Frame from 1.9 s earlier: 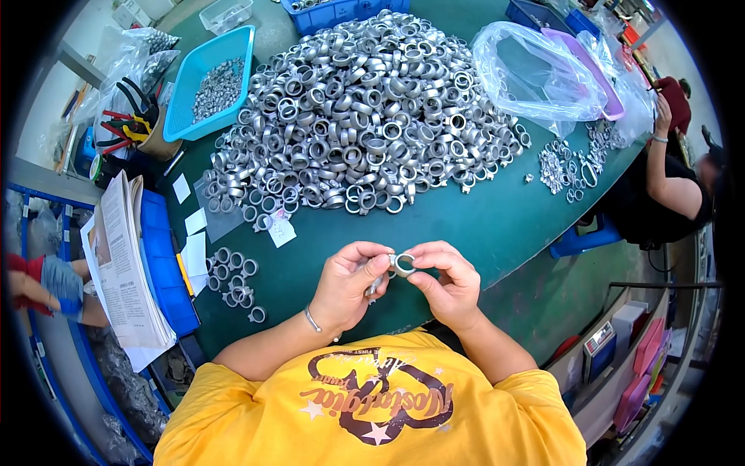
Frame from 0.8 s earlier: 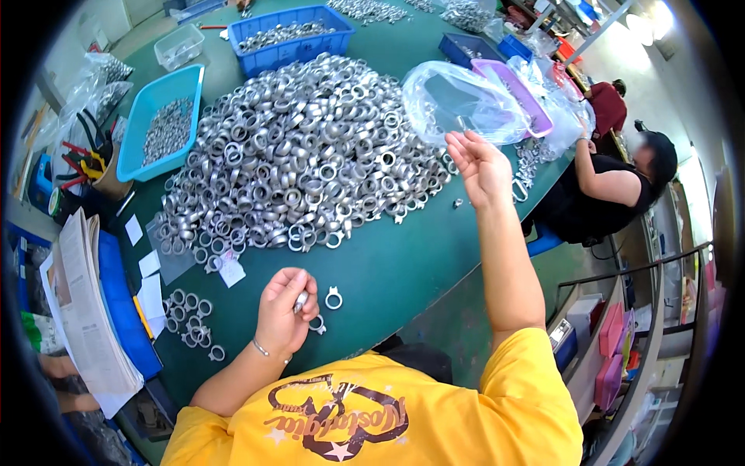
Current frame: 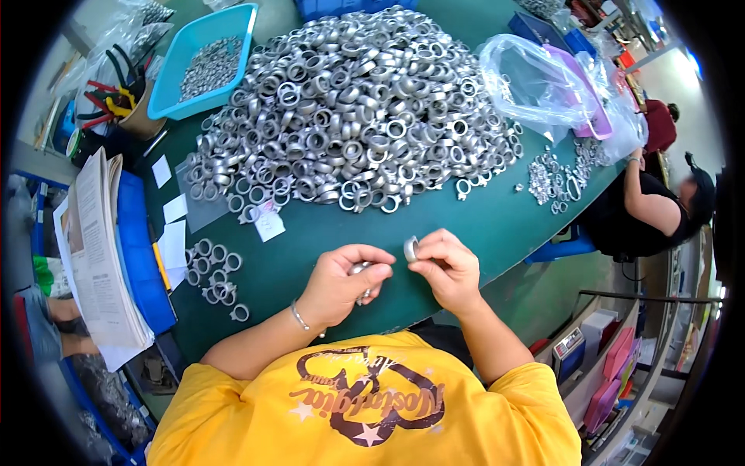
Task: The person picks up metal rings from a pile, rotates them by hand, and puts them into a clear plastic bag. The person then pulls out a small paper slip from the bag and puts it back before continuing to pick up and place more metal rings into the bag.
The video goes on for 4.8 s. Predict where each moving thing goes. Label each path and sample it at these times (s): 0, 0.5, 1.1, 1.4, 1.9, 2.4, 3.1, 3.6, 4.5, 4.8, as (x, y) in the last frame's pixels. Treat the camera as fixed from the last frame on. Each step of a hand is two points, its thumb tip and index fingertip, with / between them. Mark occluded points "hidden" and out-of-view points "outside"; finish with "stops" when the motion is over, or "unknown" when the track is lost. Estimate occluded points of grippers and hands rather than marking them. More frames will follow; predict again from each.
silver metal ring: (411, 249) (402, 271) (400, 271) (395, 273) (395, 271) (394, 269) hidden hidden hidden hidden
silver metal ring: (463, 186) (463, 186) (463, 186) (463, 186) (463, 186) (463, 186) (463, 186) (439, 215) (395, 276) (397, 278)
handful of silver metal rings: (360, 270) (360, 283) (358, 280) (361, 283) (360, 281) (352, 278) (338, 259) (347, 264) (353, 277) (353, 279)
left hand: (385, 268)/(387, 261) (392, 287)/(394, 278) (387, 281)/(385, 275) (394, 292)/(390, 276) (393, 286)/(388, 273) (383, 273)/(388, 264) (366, 253)/(365, 249) (373, 263)/(373, 249) (384, 277)/(388, 267) (384, 280)/(390, 269)
right hand: (411, 264)/(415, 256) (401, 286)/(406, 277) (410, 282)/(416, 266) (401, 286)/(414, 270) (395, 285)/(406, 264) (399, 277)/(406, 265) (537, 114)/(535, 109) (444, 224)/(441, 217) (402, 283)/(395, 277) (401, 285)/(395, 278)

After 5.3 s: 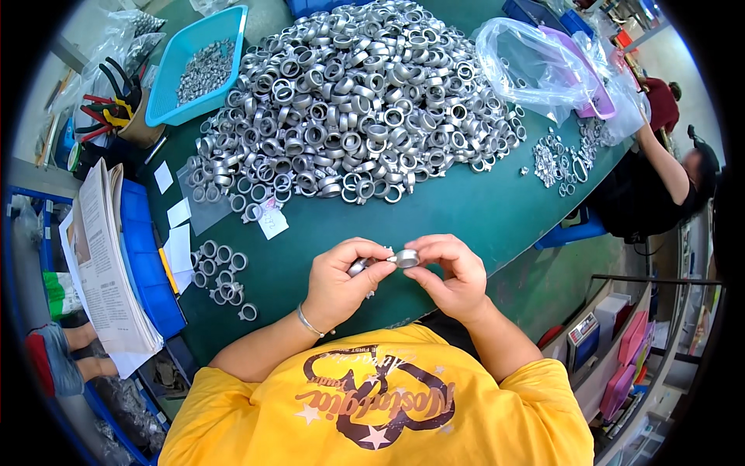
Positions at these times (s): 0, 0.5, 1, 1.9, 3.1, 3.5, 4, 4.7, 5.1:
left hand: (389, 268)/(387, 261) (385, 261)/(386, 251) (383, 262)/(382, 248) (402, 288)/(404, 257) (390, 270)/(390, 267) (396, 280)/(392, 272) (397, 281)/(393, 273) (398, 281)/(394, 273) (396, 277)/(392, 266)
right hand: (413, 266)/(415, 255) (414, 273)/(422, 253) (412, 277)/(430, 247) (400, 265)/(398, 264) (405, 272)/(406, 267) (423, 251)/(413, 243) (419, 246)/(398, 242) (413, 256)/(398, 247) (411, 257)/(400, 247)

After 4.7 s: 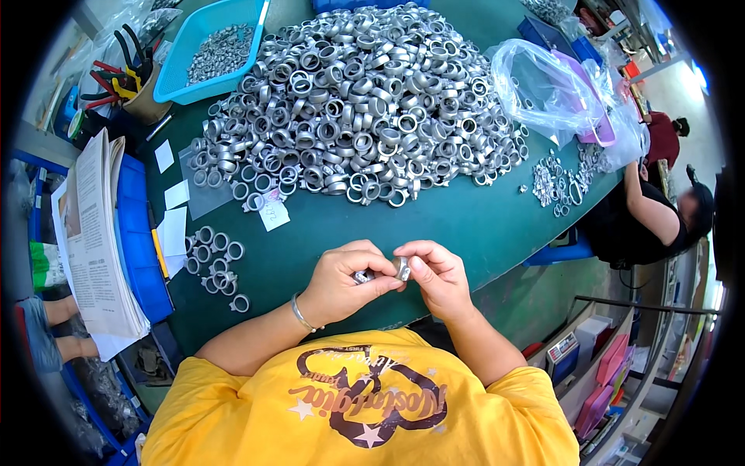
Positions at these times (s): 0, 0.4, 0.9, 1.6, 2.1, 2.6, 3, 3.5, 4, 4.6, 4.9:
silver metal ring: (402, 268) (402, 266) (403, 263) (398, 250) (395, 240) (392, 248) (398, 257) (400, 262) (402, 251) hidden hidden
silver metal ring: hidden hidden hidden hidden hidden hidden hidden hidden hidden (392, 202) (398, 234)
handful of silver metal rings: (363, 276) (363, 272) (360, 264) (370, 256) (351, 255) (350, 262) (354, 269) (357, 274) (355, 260) (347, 253) (351, 261)
left hand: (396, 284)/(394, 275) (395, 279)/(392, 268) (389, 266)/(390, 256) (382, 223)/(384, 233) (379, 248)/(383, 247) (386, 264)/(385, 257) (390, 273)/(389, 264) (391, 275)/(392, 268) (384, 262)/(384, 249) (347, 227)/(358, 222) (357, 227)/(363, 228)
right hand: (414, 260)/(399, 250) (412, 261)/(401, 250) (401, 278)/(414, 260) (408, 229)/(414, 218) (400, 255)/(400, 245) (402, 256)/(399, 254) (419, 245)/(405, 236) (419, 245)/(394, 243) (403, 270)/(421, 233) (396, 218)/(397, 208) (404, 242)/(404, 236)

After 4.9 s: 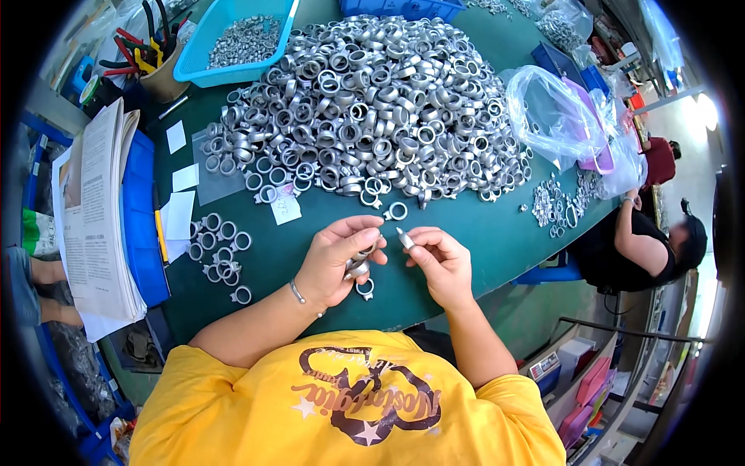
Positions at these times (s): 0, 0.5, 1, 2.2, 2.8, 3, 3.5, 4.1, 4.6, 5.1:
silver metal ring: (405, 240) (404, 250) (408, 262) hidden hidden hidden hidden hidden hidden hidden
silver metal ring: (397, 211) (397, 211) (397, 211) (404, 228) (404, 254) (405, 255) (403, 256) (412, 255) (407, 257) (407, 260)
left hand: (369, 230)/(374, 231) (390, 254)/(387, 242) (397, 271)/(397, 256) (379, 243)/(379, 239) (393, 260)/(392, 260) unknown
right hand: (411, 248)/(411, 242) (409, 265)/(423, 244) (405, 270)/(407, 248) (410, 239)/(410, 231) (403, 270)/(410, 260) (403, 272)/(411, 262) (401, 270)/(409, 261) (408, 272)/(419, 248) (408, 276)/(421, 247) (412, 268)/(415, 256)

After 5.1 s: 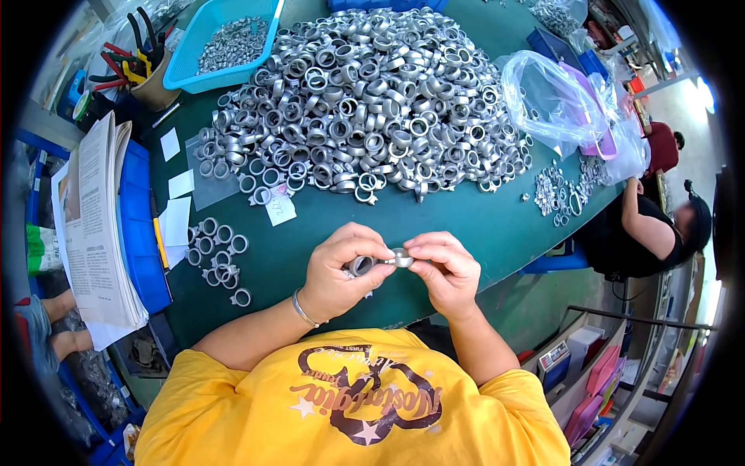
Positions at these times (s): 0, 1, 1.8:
silver metal ring: (400, 257) (392, 240) (370, 232)
handful of silver metal rings: (360, 267) (356, 252) (516, 309)
left hand: (389, 269)/(388, 257) (385, 255)/(380, 243) (366, 245)/(363, 232)
right hand: (409, 264)/(412, 252) (416, 234)/(400, 226) (524, 285)/(524, 278)

